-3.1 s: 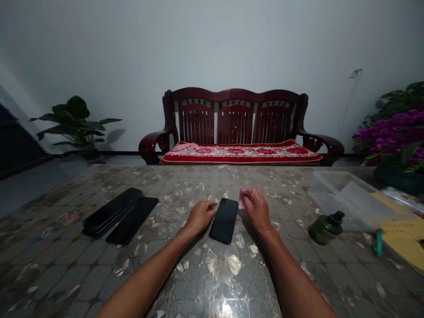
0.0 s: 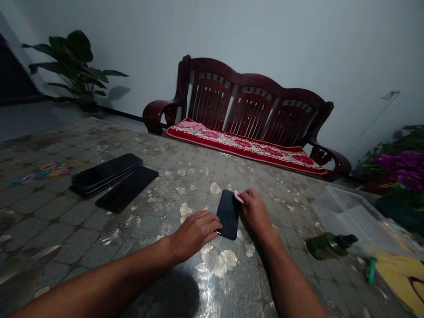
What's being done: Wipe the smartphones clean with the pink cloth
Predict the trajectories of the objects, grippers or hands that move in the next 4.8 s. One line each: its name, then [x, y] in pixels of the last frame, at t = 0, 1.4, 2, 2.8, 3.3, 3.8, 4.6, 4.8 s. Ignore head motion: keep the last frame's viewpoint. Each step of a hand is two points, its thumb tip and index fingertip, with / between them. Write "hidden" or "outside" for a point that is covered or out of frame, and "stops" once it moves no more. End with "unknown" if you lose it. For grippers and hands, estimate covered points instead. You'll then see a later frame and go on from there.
pink cloth: [238, 197] [233, 196] [228, 198] [227, 197] [228, 201] [228, 208] [237, 211] [235, 221]
right hand: [242, 199]/[236, 198] [238, 200]/[231, 199] [234, 199]/[227, 201] [228, 198]/[224, 201] [230, 203]/[225, 205] [233, 209]/[226, 209] [242, 213]/[234, 213] [240, 220]/[233, 223]

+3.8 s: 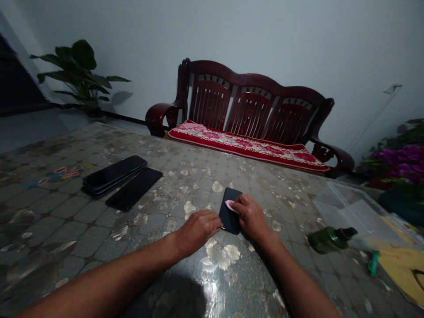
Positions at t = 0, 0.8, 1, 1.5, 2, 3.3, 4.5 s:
pink cloth: [231, 205] [239, 208] [237, 217] [238, 222] [233, 211] [227, 218] [240, 217]
right hand: [235, 206]/[228, 206] [244, 210]/[236, 210] [242, 216]/[235, 219] [242, 221]/[241, 229] [239, 213]/[233, 214] [233, 218]/[226, 222] [245, 220]/[239, 224]

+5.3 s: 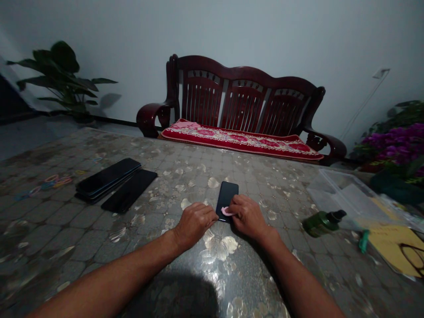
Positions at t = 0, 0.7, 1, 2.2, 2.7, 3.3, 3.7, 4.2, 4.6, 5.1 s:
pink cloth: [227, 211] [236, 194] [237, 185] [222, 207] [232, 201] [224, 214] [232, 209] [235, 202] [233, 204] [251, 198]
right hand: [232, 211]/[227, 215] [241, 198]/[234, 198] [240, 187]/[236, 187] [227, 206]/[220, 210] [237, 203]/[231, 205] [232, 216]/[223, 216] [237, 212]/[230, 213] [241, 208]/[233, 206] [238, 209]/[230, 207] [250, 199]/[246, 198]

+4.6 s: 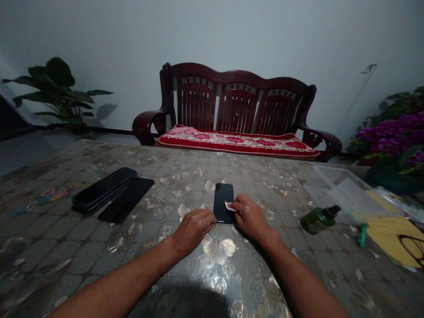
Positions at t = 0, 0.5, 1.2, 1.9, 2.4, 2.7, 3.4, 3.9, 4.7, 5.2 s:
purple-backed smartphone: [224, 203] [224, 203] [222, 201] [220, 195] [219, 200] [220, 201] [219, 200] [218, 201] [219, 200] [220, 205]
pink cloth: [230, 206] [247, 199] [242, 203] [239, 193] [237, 184] [230, 190] [229, 192] [233, 189] [220, 201] [242, 188]
left hand: [213, 221]/[213, 226] [214, 222]/[216, 222] [226, 224]/[225, 204] [215, 207]/[221, 192] [213, 208]/[218, 199] [214, 209]/[219, 201] [213, 209]/[218, 200] [213, 209]/[218, 200] [213, 208]/[218, 201] [216, 199]/[218, 203]
right hand: [235, 211]/[227, 210] [246, 201]/[243, 199] [240, 204]/[239, 196] [235, 194]/[235, 190] [240, 189]/[233, 184] [234, 196]/[226, 190] [232, 198]/[224, 192] [236, 196]/[227, 187] [224, 206]/[215, 197] [240, 185]/[238, 184]

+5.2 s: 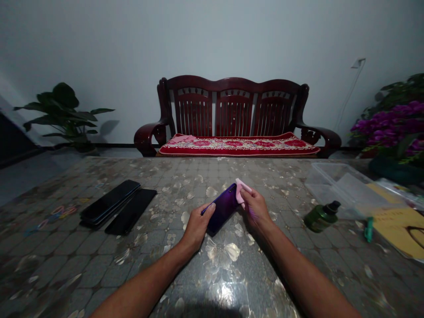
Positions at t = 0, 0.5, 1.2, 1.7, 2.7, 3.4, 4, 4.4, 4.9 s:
purple-backed smartphone: [221, 209] [227, 218] [228, 218] [226, 217] [230, 212] [232, 206] stops
pink cloth: [241, 191] [241, 189] [236, 191] [237, 189] [239, 186] [234, 188] [230, 193] [231, 196] [235, 196]
left hand: [216, 204]/[219, 208] [220, 202]/[238, 211] [226, 226]/[227, 203] [217, 237]/[227, 216] [223, 231]/[228, 216] [226, 224]/[230, 213] stops

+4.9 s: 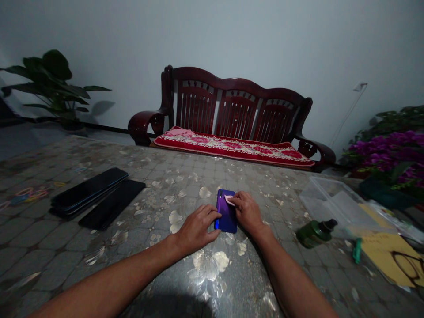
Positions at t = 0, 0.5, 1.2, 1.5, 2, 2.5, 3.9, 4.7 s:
pink cloth: [230, 200] [231, 199] [230, 198] [224, 203] [220, 205] [220, 213] [231, 214] [234, 210]
left hand: [216, 229]/[223, 218] [216, 227]/[220, 219] [217, 228]/[219, 219] [215, 228]/[219, 219] [214, 227]/[217, 219] [213, 227]/[212, 218] [216, 226]/[221, 211] [216, 226]/[221, 212]
right hand: [236, 202]/[227, 201] [238, 203]/[229, 201] [236, 202]/[227, 200] [230, 204]/[223, 204] [225, 205]/[217, 206] [227, 214]/[218, 215] [238, 218]/[229, 217] [241, 215]/[233, 214]

